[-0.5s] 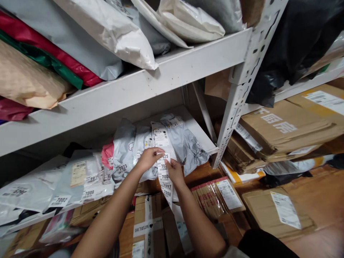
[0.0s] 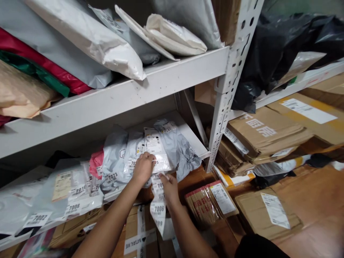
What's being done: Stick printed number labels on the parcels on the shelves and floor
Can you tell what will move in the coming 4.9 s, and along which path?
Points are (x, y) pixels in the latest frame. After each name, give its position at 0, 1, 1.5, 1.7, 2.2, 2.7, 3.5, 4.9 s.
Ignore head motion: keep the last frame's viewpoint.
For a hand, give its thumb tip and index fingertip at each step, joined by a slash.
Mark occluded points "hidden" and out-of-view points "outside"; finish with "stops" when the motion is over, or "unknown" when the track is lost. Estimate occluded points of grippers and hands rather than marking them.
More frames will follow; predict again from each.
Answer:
strip of printed number labels: (159, 201) (188, 181) (186, 184) (187, 198) (187, 187) (256, 253) (276, 239) hidden
left hand: (153, 162)/(155, 159) (180, 159)/(179, 158) (176, 158)/(176, 157) (175, 160)/(174, 155) (183, 174)/(184, 175) (256, 237)/(252, 240) (273, 225)/(268, 226) unknown
right hand: (160, 173)/(161, 180) (184, 163)/(187, 170) (182, 175)/(187, 179) (180, 185)/(187, 190) (186, 170)/(189, 170) (262, 243)/(264, 242) (279, 227)/(275, 225) (286, 209)/(288, 203)

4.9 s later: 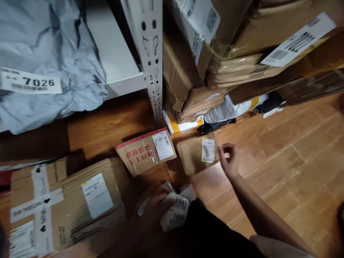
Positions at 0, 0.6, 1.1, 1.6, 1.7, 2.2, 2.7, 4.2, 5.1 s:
strip of printed number labels: hidden (161, 199) (170, 214) outside outside outside outside outside outside
right hand: (218, 153)/(221, 147) (161, 179)/(163, 176) (175, 152)/(177, 150) (173, 151)/(171, 144) (172, 150)/(172, 143) outside outside outside outside

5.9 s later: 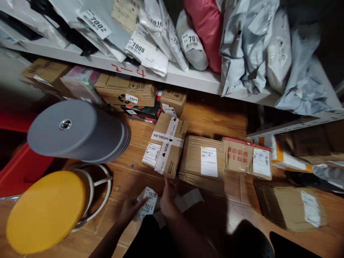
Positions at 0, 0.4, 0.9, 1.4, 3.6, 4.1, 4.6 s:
left hand: (147, 199)/(146, 202) (149, 191)/(147, 196) unknown

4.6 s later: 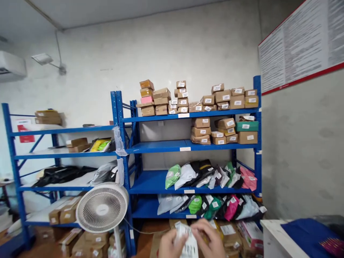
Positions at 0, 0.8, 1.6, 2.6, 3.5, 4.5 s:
strip of printed number labels: (187, 244) (152, 135) (156, 129) (155, 127) (150, 129) (147, 128)
left hand: (189, 231)/(186, 239) (152, 122)/(154, 123) (157, 116)/(158, 115) (155, 115)/(157, 116) (149, 118)/(151, 118) (143, 117)/(144, 117)
right hand: (195, 229)/(191, 232) (159, 112)/(159, 111) (158, 105)/(159, 104) (157, 97)/(158, 97) (148, 118)/(149, 117) (144, 116)/(145, 115)

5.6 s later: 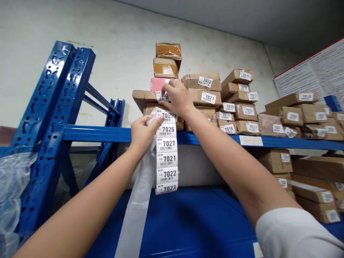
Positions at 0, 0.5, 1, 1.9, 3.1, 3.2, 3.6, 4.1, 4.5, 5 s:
strip of printed number labels: (167, 152) (168, 149) (163, 130) (168, 124) (160, 115) (169, 116) (164, 117) (169, 121) (164, 122) (162, 121)
small cardboard box with amber tape: (168, 52) (168, 52) (168, 52) (168, 52) (168, 52) (168, 52) (168, 52) (172, 52) (171, 51) (183, 24)
number label 7025: hidden (163, 110) (161, 85) hidden hidden (165, 85) stops
number label 7026: hidden hidden hidden (155, 91) (168, 67) stops
number label 7027: hidden hidden hidden hidden (158, 89) (168, 49) (168, 49) (174, 51) (171, 49) (184, 27)
left hand: (163, 118)/(161, 121) (162, 111)/(162, 109) (163, 104)/(160, 106) (158, 94)/(159, 101) (157, 92)/(148, 107) (159, 99)/(148, 112) (159, 103)/(147, 114) (162, 104)/(151, 116) (157, 106)/(145, 118) (154, 106)/(143, 118)
right hand: (161, 100)/(162, 95) (160, 113)/(163, 109) (162, 80)/(163, 81) (157, 82)/(162, 83) (159, 80)/(162, 79) (170, 48)/(168, 46) (173, 50)/(172, 43) (175, 59)/(174, 53) (164, 51)/(181, 40) (168, 38)/outside

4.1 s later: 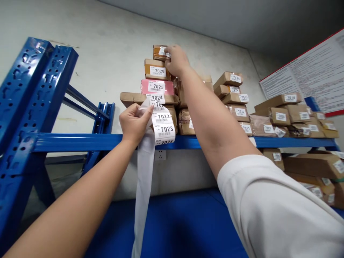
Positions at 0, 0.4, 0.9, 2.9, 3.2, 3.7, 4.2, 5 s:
strip of printed number labels: (161, 125) (155, 127) (153, 126) hidden (160, 126) (156, 129) stops
small cardboard box with amber tape: (162, 53) (160, 52) (170, 23) (269, 123) (249, 80) (178, 30) (198, 75) (196, 72)
number label 7027: (164, 52) (161, 49) (173, 25) hidden hidden hidden hidden hidden
left hand: (153, 107)/(140, 121) (146, 109)/(133, 123) (143, 109)/(131, 124) unknown
right hand: (166, 60)/(164, 54) (153, 51)/(171, 41) (157, 36)/outside (253, 172)/outside (226, 113)/(303, 88) (163, 81)/(213, 49) (183, 118)/(234, 98) (187, 103)/(231, 86)

